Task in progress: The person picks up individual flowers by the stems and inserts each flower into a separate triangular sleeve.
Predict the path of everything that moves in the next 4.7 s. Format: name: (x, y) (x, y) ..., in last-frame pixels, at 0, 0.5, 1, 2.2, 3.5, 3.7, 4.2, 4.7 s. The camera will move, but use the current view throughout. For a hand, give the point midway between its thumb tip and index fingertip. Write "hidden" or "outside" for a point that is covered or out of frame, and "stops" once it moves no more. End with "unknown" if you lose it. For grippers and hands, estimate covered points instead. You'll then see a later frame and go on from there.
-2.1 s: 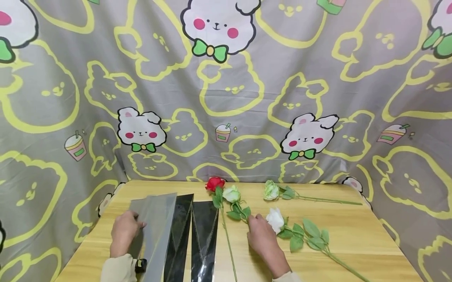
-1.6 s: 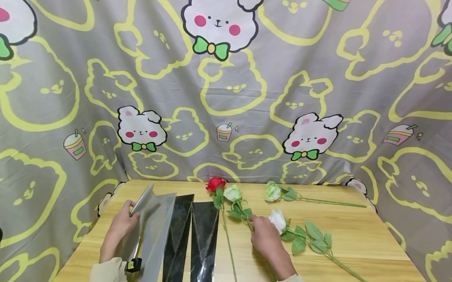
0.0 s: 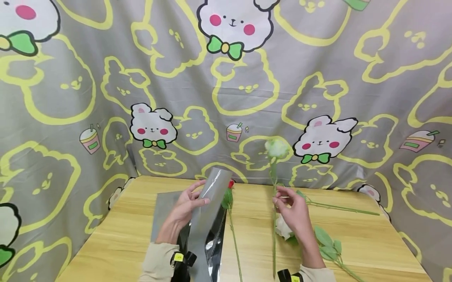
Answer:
pale green rose: (274, 185) (290, 174) (326, 168) (335, 168) (314, 169) (315, 169) (308, 169) (281, 174)
grey translucent triangular sleeve: (205, 219) (216, 219) (221, 223) (228, 221) (231, 226) (230, 225) (231, 225) (234, 227)
left hand: (207, 193) (218, 195) (228, 203) (237, 210) (243, 211) stops
right hand: (275, 194) (286, 183) (312, 177) (317, 174) (296, 177) (296, 177) (292, 178) (269, 184)

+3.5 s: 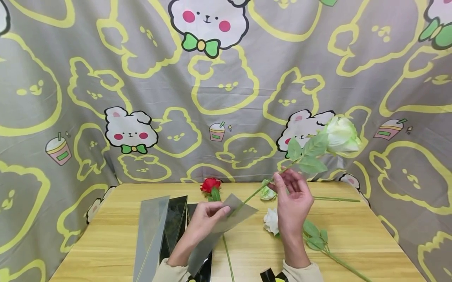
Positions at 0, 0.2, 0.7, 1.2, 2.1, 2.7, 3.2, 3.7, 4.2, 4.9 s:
pale green rose: (297, 164) (297, 165) (291, 165) (265, 171) (247, 180) (260, 191) (265, 193) (256, 194) (253, 188) (249, 191)
grey translucent triangular sleeve: (218, 229) (217, 227) (218, 228) (221, 229) (220, 227) (225, 233) (224, 234) (223, 234) (226, 233) (228, 229)
left hand: (230, 212) (229, 210) (230, 211) (231, 209) (229, 206) (235, 215) (234, 216) (235, 215) (228, 205) (229, 200)
right hand: (280, 174) (280, 174) (275, 175) (253, 183) (245, 189) (275, 180) (273, 189) (264, 186) (261, 177) (258, 181)

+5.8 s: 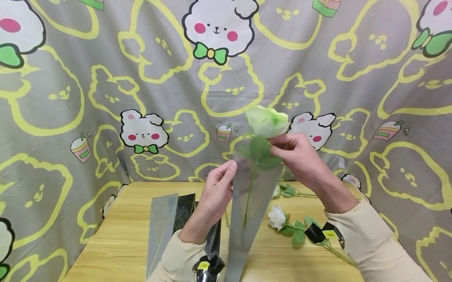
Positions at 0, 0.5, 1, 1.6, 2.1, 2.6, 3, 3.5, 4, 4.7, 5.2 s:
pale green rose: (256, 159) (251, 173) (243, 168) (251, 174) (250, 171) (250, 172) (248, 172) (250, 176) (249, 177) (244, 175) (239, 174)
left hand: (234, 172) (236, 176) (232, 164) (237, 170) (235, 162) (235, 161) (234, 159) (241, 160) (241, 158) (232, 154) (226, 151)
right hand: (263, 149) (264, 167) (271, 158) (271, 167) (274, 161) (273, 165) (272, 168) (272, 165) (273, 165) (267, 175) (258, 203)

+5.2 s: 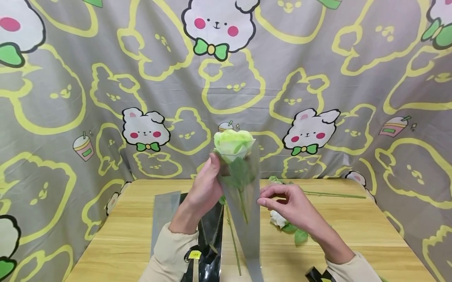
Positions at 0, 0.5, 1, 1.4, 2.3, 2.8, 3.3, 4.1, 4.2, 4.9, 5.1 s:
pale green rose: (239, 172) (243, 172) (240, 172) (240, 173) (230, 167) (228, 163) (244, 152) (246, 184) (247, 190) (253, 205) (253, 206)
grey translucent triangular sleeve: (244, 197) (244, 200) (244, 196) (242, 196) (233, 180) (231, 175) (244, 167) (250, 210) (252, 215) (255, 227) (254, 226)
white rose: (302, 233) (302, 233) (302, 233) (302, 233) (302, 233) (302, 233) (302, 233) (302, 233) (302, 233) (311, 227) (312, 226)
left hand: (226, 149) (227, 154) (226, 152) (226, 150) (211, 134) (208, 127) (236, 170) (247, 204) (249, 208) (246, 212) (231, 204)
right hand: (259, 202) (261, 181) (260, 176) (259, 174) (247, 208) (246, 212) (252, 203) (312, 192) (314, 197) (303, 224) (302, 226)

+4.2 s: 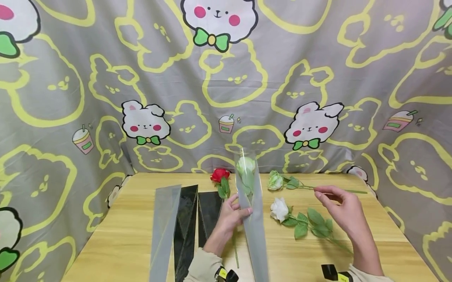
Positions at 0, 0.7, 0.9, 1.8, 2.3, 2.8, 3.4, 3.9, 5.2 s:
pale green rose: (248, 185) (255, 196) (254, 189) stops
grey translucent triangular sleeve: (164, 227) (164, 227) (164, 227) (162, 220) (163, 216) (157, 220) (170, 212) (187, 207) (216, 212)
white rose: (317, 227) (312, 226) (313, 226) (310, 226) (310, 227) (311, 227) (314, 220) (316, 198) (339, 185)
black triangular sleeve: (186, 226) (186, 226) (186, 226) (188, 224) (185, 223) (183, 216) stops
left hand: (249, 203) (247, 207) (232, 199) (178, 205) (172, 207) (172, 198) (177, 192) (188, 189) (218, 194)
right hand: (315, 193) (303, 219) (303, 221) (303, 225) (302, 224) (303, 223) (306, 215) (309, 195) (344, 177)

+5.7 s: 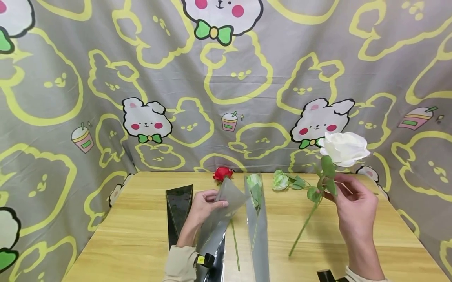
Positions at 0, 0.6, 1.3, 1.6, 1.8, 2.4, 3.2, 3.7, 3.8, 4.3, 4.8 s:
grey translucent triangular sleeve: (218, 218) (222, 218) (221, 219) (225, 222) (232, 222) (238, 224) (244, 225) (243, 227) (244, 227) (243, 229) (242, 225)
white rose: (324, 186) (331, 153) (325, 153) (305, 157) (297, 159) (279, 172) (298, 174) (299, 175) (298, 175) (296, 176) (273, 185)
left hand: (226, 201) (230, 204) (233, 204) (238, 205) (241, 206) (247, 208) (251, 214) (252, 209) (252, 209) (254, 211) (252, 205)
right hand: (331, 178) (342, 143) (336, 144) (314, 151) (303, 153) (286, 160) (306, 169) (304, 169) (303, 169) (301, 170) (279, 175)

